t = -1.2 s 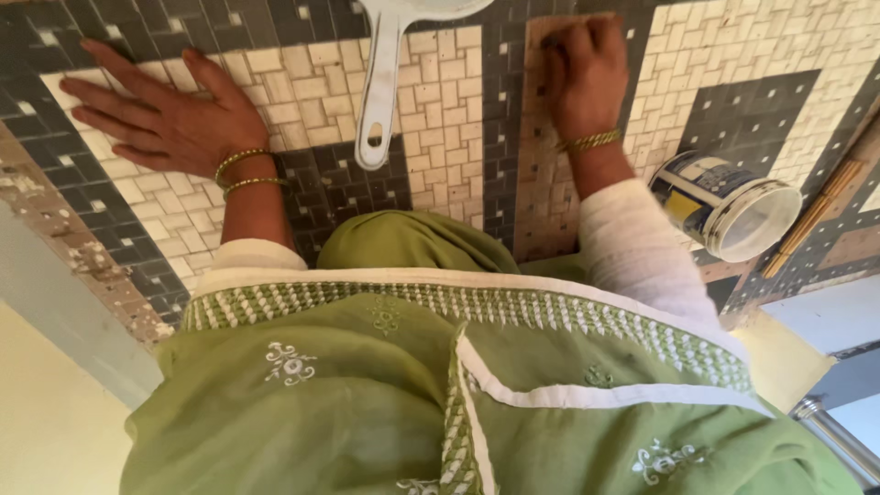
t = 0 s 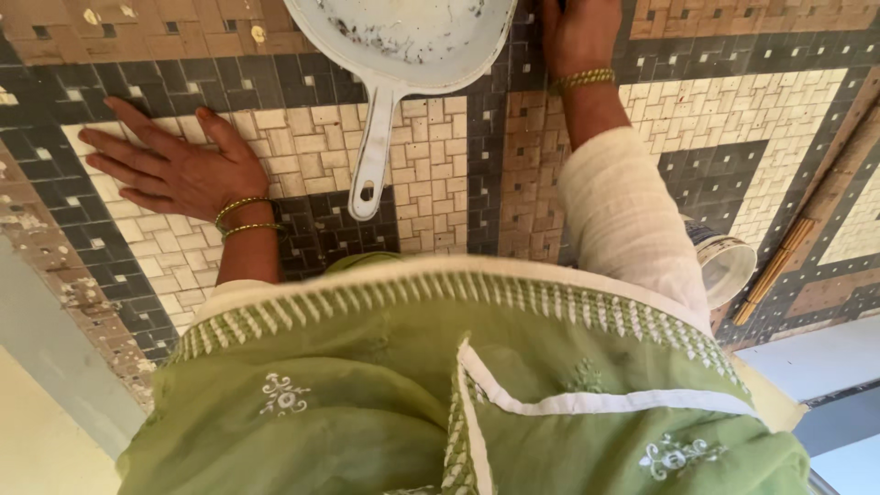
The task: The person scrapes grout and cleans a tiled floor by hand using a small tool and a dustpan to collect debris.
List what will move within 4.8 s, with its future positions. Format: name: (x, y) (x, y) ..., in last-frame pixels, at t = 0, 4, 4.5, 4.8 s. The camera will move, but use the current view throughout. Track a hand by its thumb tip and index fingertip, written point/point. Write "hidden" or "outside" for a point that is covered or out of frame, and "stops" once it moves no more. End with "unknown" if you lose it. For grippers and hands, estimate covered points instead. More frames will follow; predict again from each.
left hand: (194, 106)/(109, 105) outside outside outside

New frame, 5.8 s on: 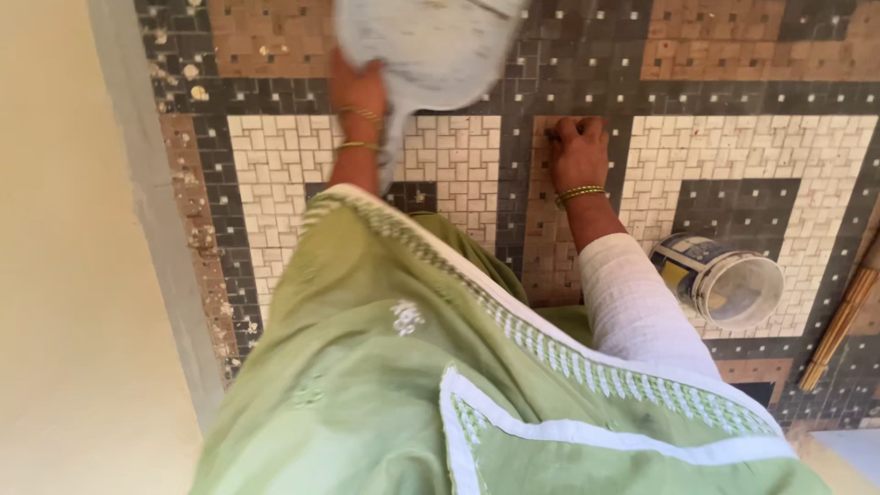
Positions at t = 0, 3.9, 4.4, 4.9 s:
pale blue plastic dustpan: (424, 44) (313, 61) stops
left hand: (377, 54)/(330, 35) (508, 92)/(475, 49) stops
right hand: (557, 140)/(558, 129) (546, 11)/(553, 3) unknown

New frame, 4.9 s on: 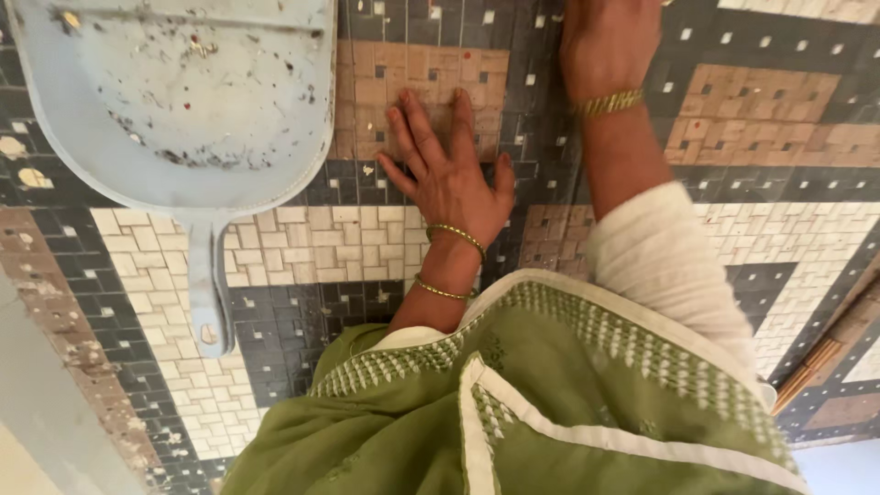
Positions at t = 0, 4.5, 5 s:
left hand: (502, 153)/(457, 92) (488, 165)/(448, 99) (481, 165)/(442, 100)
right hand: outside (579, 65)/(572, 53) unknown

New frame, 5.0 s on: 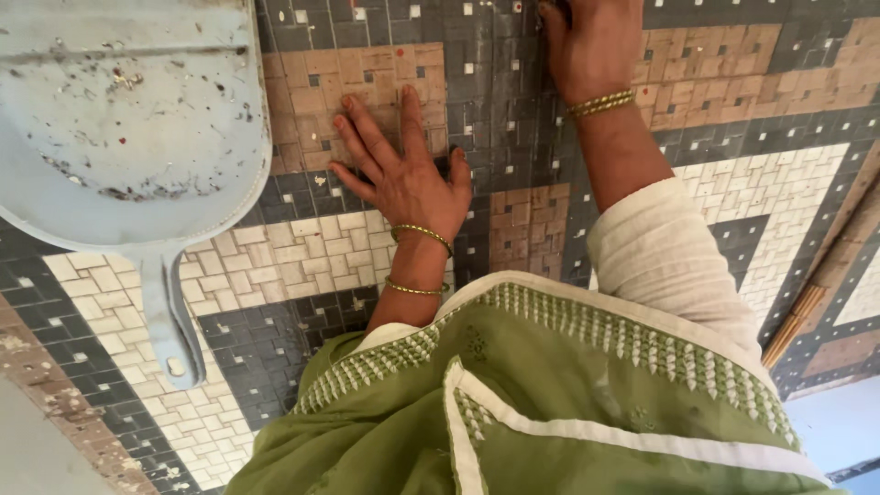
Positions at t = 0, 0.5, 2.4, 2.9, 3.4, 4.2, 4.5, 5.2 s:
dark steel wool scrubber: hidden hidden hidden hidden hidden (632, 194) (530, 292) (571, 296)
left hand: (456, 149)/(408, 89) (456, 151)/(407, 93) (467, 156)/(429, 94) (476, 156)/(431, 98) (468, 156)/(424, 98) (428, 167)/(412, 106) (372, 375)/(371, 333) (101, 434)/(29, 440)

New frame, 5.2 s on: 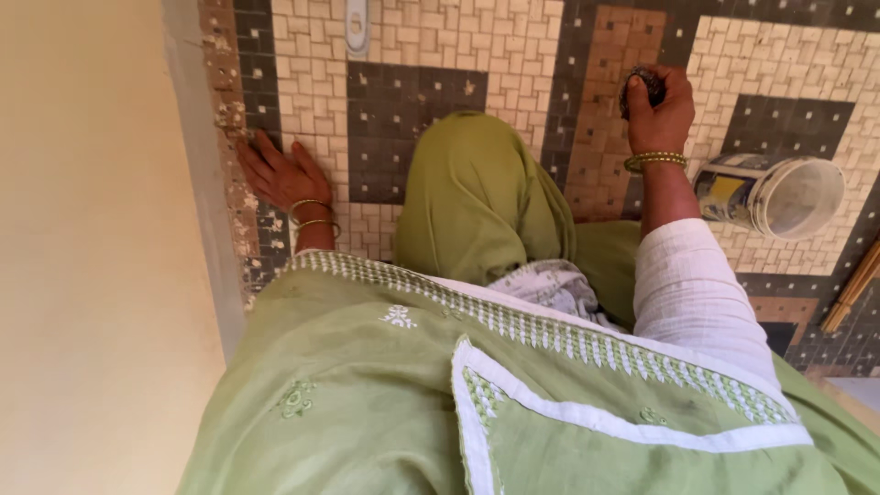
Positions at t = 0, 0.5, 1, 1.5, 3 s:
dark steel wool scrubber: (642, 88) (478, 29) outside outside (499, 63)
left hand: (296, 140)/(256, 129) (307, 130)/(262, 126) (301, 137)/(257, 133) (301, 134)/(258, 130) (330, 110)/(282, 107)
right hand: (634, 79)/(647, 71) (484, 21)/(486, 10) outside outside (493, 66)/(501, 57)

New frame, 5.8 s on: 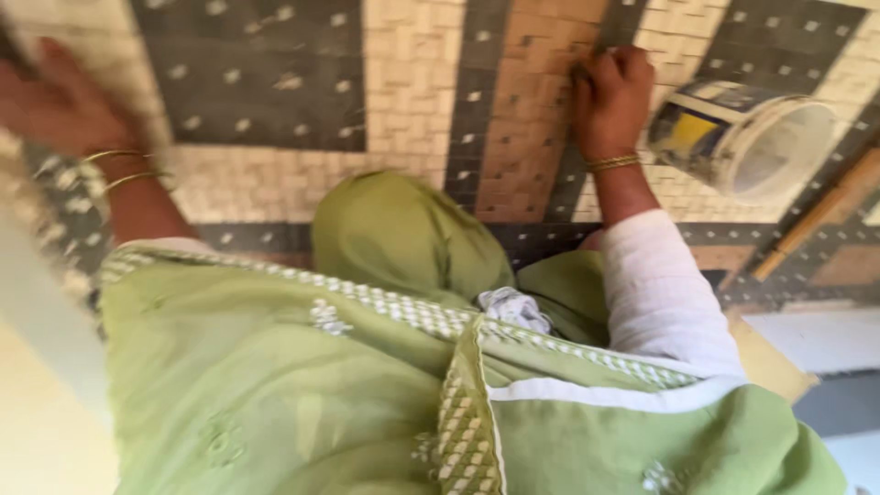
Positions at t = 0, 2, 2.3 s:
dark steel wool scrubber: (584, 69) (340, 6) outside
left hand: (42, 46)/outside (84, 100)/outside (77, 101)/outside
right hand: (586, 69)/(590, 61) outside outside

